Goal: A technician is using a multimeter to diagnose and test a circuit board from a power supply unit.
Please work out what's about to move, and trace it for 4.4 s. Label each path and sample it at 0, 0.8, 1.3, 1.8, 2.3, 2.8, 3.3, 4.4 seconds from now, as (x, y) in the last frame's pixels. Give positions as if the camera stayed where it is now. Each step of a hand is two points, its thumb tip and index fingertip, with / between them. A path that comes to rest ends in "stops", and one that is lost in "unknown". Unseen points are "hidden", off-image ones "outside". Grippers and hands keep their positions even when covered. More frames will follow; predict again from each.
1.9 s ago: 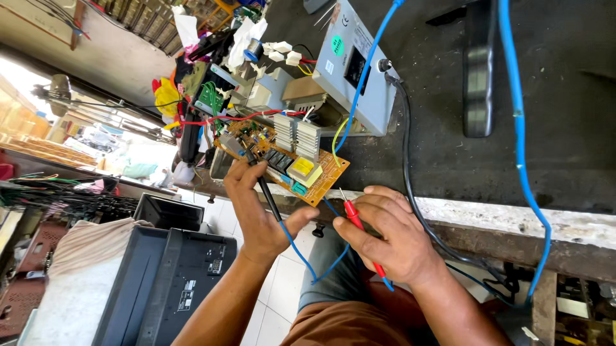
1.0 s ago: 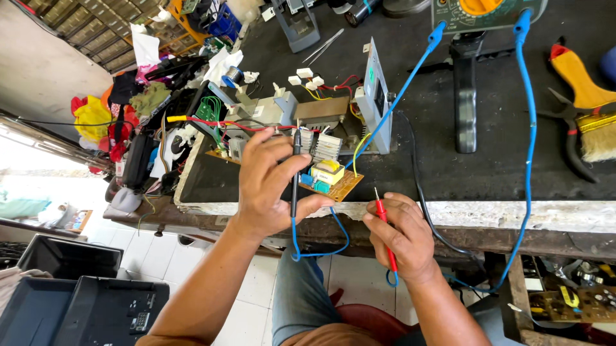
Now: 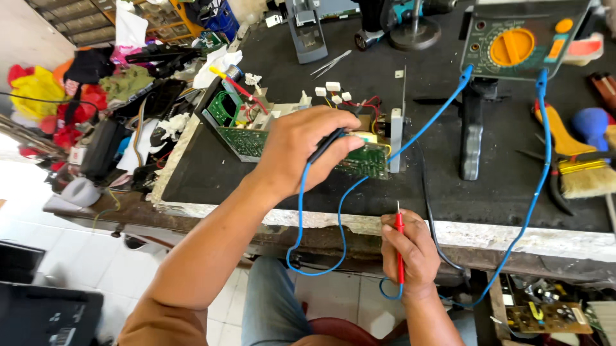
green and brown circuit board: (306, 154) (294, 138) (306, 127) (316, 118) (305, 122) (268, 129) (280, 128) (272, 133)
black multimeter probe: (325, 145) (343, 106) (358, 84) (371, 71) (353, 80) (266, 178) (289, 185) (250, 148)
red multimeter probe: (399, 247) (434, 214) (428, 188) (426, 166) (432, 158) (444, 158) (440, 160) (433, 173)
left hand: (361, 141)/(356, 128) (358, 113)/(358, 117) (367, 94)/(367, 102) (385, 86)/(382, 92) (376, 85)/(365, 85) (278, 174)/(277, 167) (299, 177)/(296, 176) (262, 149)/(260, 145)
right hand: (387, 232)/(384, 231) (425, 200)/(429, 168) (402, 166)/(420, 155) (400, 152)/(413, 142) (405, 144)/(414, 136) (416, 145)/(430, 135) (412, 146)/(426, 135) (406, 159)/(421, 147)

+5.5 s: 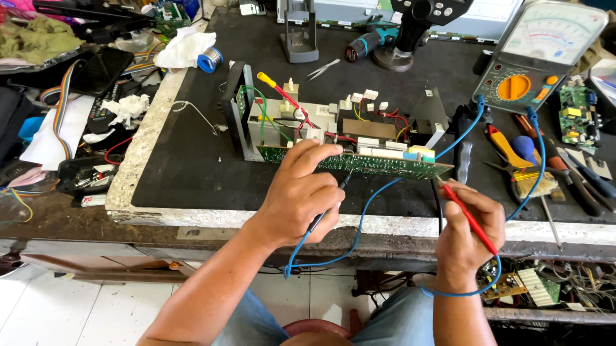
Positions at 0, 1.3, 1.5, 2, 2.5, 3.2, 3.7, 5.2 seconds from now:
green and brown circuit board: (351, 161) (344, 191) (345, 189) (344, 188) (344, 183) (347, 183) (349, 195) (359, 138)
black multimeter probe: (327, 205) (320, 190) (319, 187) (317, 189) (318, 197) (323, 198) (325, 219) (334, 153)
red multimeter probe: (470, 218) (428, 231) (426, 228) (425, 234) (423, 224) (438, 216) (449, 225) (474, 173)
left hand: (340, 195)/(340, 200) (318, 189)/(324, 197) (313, 184)/(320, 197) (321, 189)/(323, 196) (325, 198)/(325, 202) (328, 200)/(330, 204) (326, 224)/(329, 225) (345, 159)/(348, 153)
right hand: (450, 201)/(462, 195) (409, 236)/(419, 216) (403, 230)/(413, 216) (407, 225)/(415, 213) (400, 213)/(412, 203) (418, 207)/(419, 203) (429, 216)/(436, 213) (446, 157)/(455, 152)

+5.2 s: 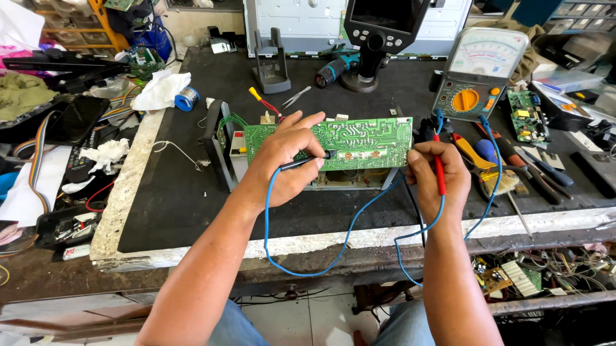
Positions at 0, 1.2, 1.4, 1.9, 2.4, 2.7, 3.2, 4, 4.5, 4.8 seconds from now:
green and brown circuit board: (329, 144) (332, 141) (332, 141) (331, 141) (330, 143) (329, 146) (330, 142) (338, 179) (318, 199) (313, 200)
black multimeter probe: (306, 161) (308, 160) (307, 160) (308, 160) (308, 159) (307, 164) (321, 151) (325, 211) (314, 245) (313, 246)
red multimeter probe: (439, 165) (407, 181) (407, 180) (407, 180) (435, 172) (425, 175) (425, 164) (437, 184) (406, 238) (399, 244)
left hand: (317, 165)/(320, 159) (320, 162)/(319, 160) (320, 162)/(319, 159) (320, 161)/(320, 160) (319, 160)/(319, 158) (322, 163)/(323, 163) (327, 169)/(336, 146) (341, 212)/(341, 209) (331, 241)/(326, 242) (327, 244)/(321, 244)
right hand: (412, 153)/(419, 148) (386, 168)/(392, 162) (387, 167)/(393, 162) (386, 168)/(393, 162) (420, 161)/(424, 148) (398, 171)/(415, 151) (401, 158)/(415, 141) (419, 176)/(424, 160) (391, 231)/(387, 229) (386, 238)/(386, 233)

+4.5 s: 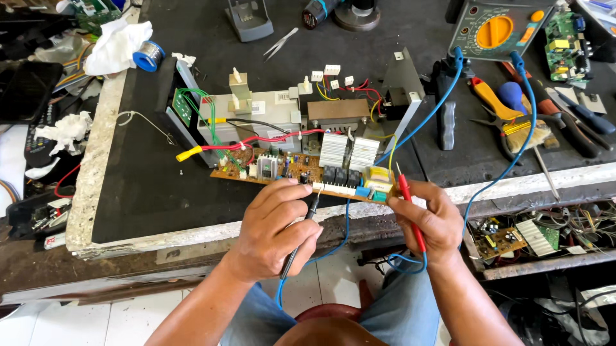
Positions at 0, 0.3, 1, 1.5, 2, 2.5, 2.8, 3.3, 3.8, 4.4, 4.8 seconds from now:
green and brown circuit board: (306, 175) (301, 175) (304, 172) (308, 171) (310, 180) (313, 182) (315, 150) (312, 122) (315, 125) (314, 136) (312, 135)
black multimeter probe: (302, 234) (302, 234) (310, 209) (317, 197) (326, 220) (321, 219) (317, 185) (318, 136) (329, 141) stops
red multimeter probe: (412, 212) (404, 218) (401, 219) (404, 208) (415, 207) (424, 203) (446, 149) (443, 103) (443, 109) (466, 128) (454, 167)
left hand: (322, 227)/(316, 229) (318, 230)/(311, 231) (315, 204)/(319, 210) (326, 196)/(328, 203) (326, 227)/(329, 229) (332, 238)/(335, 220) (336, 192)/(337, 172) (338, 138)/(338, 123) (350, 138)/(353, 122) (343, 140)/(346, 132) (345, 142)/(349, 134)
right hand: (395, 205)/(390, 203) (388, 212)/(388, 206) (381, 222)/(387, 206) (387, 213)/(385, 199) (405, 217)/(403, 203) (407, 201)/(408, 187) (416, 134)/(428, 133) (409, 91)/(419, 94) (414, 97)/(420, 101) (450, 122)/(462, 99) (433, 154)/(436, 138)

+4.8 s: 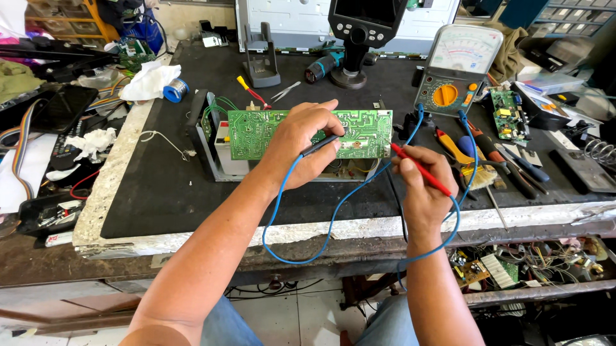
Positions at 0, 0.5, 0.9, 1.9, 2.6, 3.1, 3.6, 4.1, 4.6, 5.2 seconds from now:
black multimeter probe: (322, 143) (325, 146) (325, 147) (328, 146) (331, 148) (331, 147) (332, 147) (331, 152) stops
red multimeter probe: (422, 170) (413, 170) (415, 170) (408, 170) (407, 169) (406, 168) (407, 168) (406, 168) (402, 167) (401, 167)
left hand: (337, 143)/(340, 135) (342, 150)/(343, 143) (341, 151)/(342, 145) (344, 148)/(342, 140) (345, 152)/(345, 145) (345, 152)/(345, 145) (346, 151)/(345, 145) (346, 157)/(344, 150) stops
right hand: (405, 158)/(408, 147) (398, 160)/(407, 155) (400, 160)/(410, 156) (389, 161)/(397, 157) (387, 161)/(394, 157) (387, 160)/(394, 156) (388, 159)/(394, 156) (388, 160)/(395, 155) (382, 160)/(389, 154) (382, 159)/(388, 154)

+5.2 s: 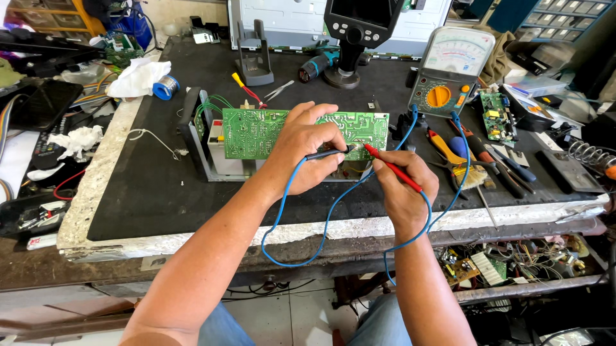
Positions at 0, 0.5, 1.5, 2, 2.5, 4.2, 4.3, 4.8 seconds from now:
green and brown circuit board: (306, 136) (306, 136) (312, 159) (301, 186) (292, 190) (275, 287) (278, 289) (319, 312)
black multimeter probe: (326, 153) (314, 124) (321, 159) (306, 208) (299, 211) hidden hidden hidden
red multimeter probe: (394, 168) (424, 168) (419, 164) (395, 202) (384, 211) (395, 235) (395, 234) (404, 252)
left hand: (338, 158)/(338, 152) (327, 156)/(329, 121) (325, 178)/(334, 157) (314, 207)/(317, 207) (311, 212)/(311, 211) unknown
right hand: (375, 160)/(381, 155) (416, 160)/(410, 150) (402, 163)/(406, 145) (372, 208)/(373, 198) (367, 222)/(368, 212) (374, 251)/(385, 238) (373, 251)/(386, 238) (381, 255)/(407, 246)

